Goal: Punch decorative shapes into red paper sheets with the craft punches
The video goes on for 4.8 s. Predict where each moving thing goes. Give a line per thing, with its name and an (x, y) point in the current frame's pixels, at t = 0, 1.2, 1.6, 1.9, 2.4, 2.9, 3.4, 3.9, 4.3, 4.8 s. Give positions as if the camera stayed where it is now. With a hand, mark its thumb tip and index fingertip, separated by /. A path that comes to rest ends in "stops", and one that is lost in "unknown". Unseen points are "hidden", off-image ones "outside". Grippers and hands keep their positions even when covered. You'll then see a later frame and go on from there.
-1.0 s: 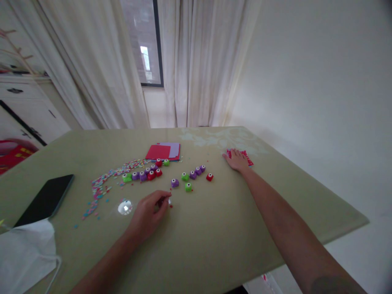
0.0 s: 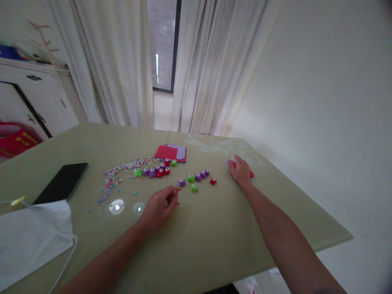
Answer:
red paper sheet: (166, 152) (168, 140) (183, 194) (178, 188) (139, 165) (135, 163) (155, 169) (161, 171) (153, 163) (158, 169)
red craft punch: (167, 171) (167, 171) (167, 171) (167, 171) (167, 171) (167, 171) (169, 177) (173, 186) (173, 186) (178, 186)
purple craft punch: (182, 182) (182, 182) (182, 183) (182, 183) (182, 184) (197, 175) stops
green craft punch: (191, 178) (191, 178) (191, 178) (191, 178) (191, 176) (194, 173) (197, 170) stops
left hand: (176, 196)/(180, 192) (168, 184)/(166, 173) (175, 188)/(173, 188) (170, 184)/(164, 183) (134, 162)/(126, 170) (126, 163)/(122, 170) (147, 171)/(142, 170) (154, 173)/(147, 175) (159, 177)/(153, 175) (166, 181)/(160, 178)
right hand: (230, 161)/(233, 156) (170, 143)/(180, 131) (186, 191)/(186, 189) (185, 193)/(185, 193) (180, 197)/(178, 185) (190, 185)/(190, 178) (169, 184)/(168, 177) (174, 185)/(175, 183) (175, 185)/(177, 186) (171, 190)/(173, 183)

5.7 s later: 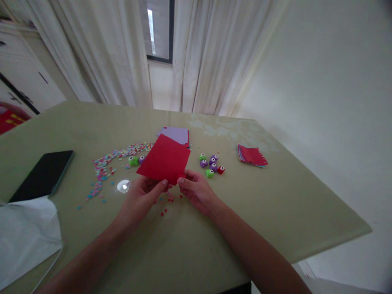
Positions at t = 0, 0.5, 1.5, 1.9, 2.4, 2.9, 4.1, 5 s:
red craft punch: (181, 177) (179, 180) (179, 181) (179, 182) (177, 183) (178, 181) hidden (197, 169)
green craft punch: (176, 149) (176, 149) hidden hidden hidden hidden (174, 151) (186, 178)
left hand: (172, 180)/(168, 176) (173, 180)/(170, 176) (175, 180)/(173, 178) (175, 180)/(175, 181) (179, 188)/(178, 189) (161, 171)/(165, 189) unknown
right hand: (176, 180)/(176, 174) (174, 184)/(172, 179) (171, 185)/(171, 181) (169, 188)/(170, 182) (167, 187)/(168, 188) (169, 188)/(169, 180) (176, 155)/(174, 145) (175, 179)/(183, 179)

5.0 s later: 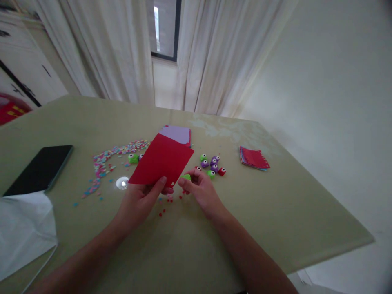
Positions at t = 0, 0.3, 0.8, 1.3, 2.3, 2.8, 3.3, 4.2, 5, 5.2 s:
red paper sheet: (162, 162) (161, 164) (165, 165) (164, 166) (164, 165) (164, 167) (164, 172) (131, 156) (142, 148) (146, 151)
green craft punch: (187, 178) (185, 178) (181, 180) (181, 181) (179, 183) (183, 181) (183, 182) (191, 174) (193, 173) hidden
red craft punch: (168, 148) (168, 148) (168, 148) (168, 148) (168, 148) (168, 148) (168, 148) (168, 148) (176, 182) (179, 182)
purple craft punch: hidden hidden hidden hidden hidden hidden hidden (161, 152) (167, 165) (170, 166)
left hand: (169, 177)/(168, 184) (169, 181)/(168, 184) (169, 180)/(169, 184) (170, 179)/(169, 183) (174, 181)/(172, 183) (173, 181)/(173, 185) (174, 183)/(175, 181) (149, 164)/(152, 174) (152, 165)/(152, 170) (155, 167)/(154, 177)
right hand: (176, 179)/(184, 179) (176, 179)/(180, 176) (178, 178)/(178, 177) (180, 176)/(180, 179) (177, 179)/(176, 179) (175, 181)/(174, 179) (173, 183)/(174, 178) (191, 178)/(187, 168) (172, 186)/(169, 178) (174, 187)/(175, 181)

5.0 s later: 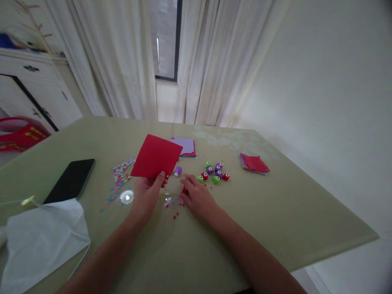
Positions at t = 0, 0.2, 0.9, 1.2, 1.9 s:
red paper sheet: (157, 158) (160, 160) (165, 164) (168, 167) (172, 169)
red craft punch: (185, 189) (188, 188) (185, 181) (185, 182) (189, 181)
left hand: (166, 171)/(165, 177) (169, 173)/(167, 182) (173, 178)/(171, 188) (174, 179)/(173, 183) (181, 184)/(180, 188)
right hand: (182, 191)/(179, 184) (184, 192)/(184, 187) (177, 188)/(186, 177) (177, 190)/(188, 172) (185, 181)/(185, 175)

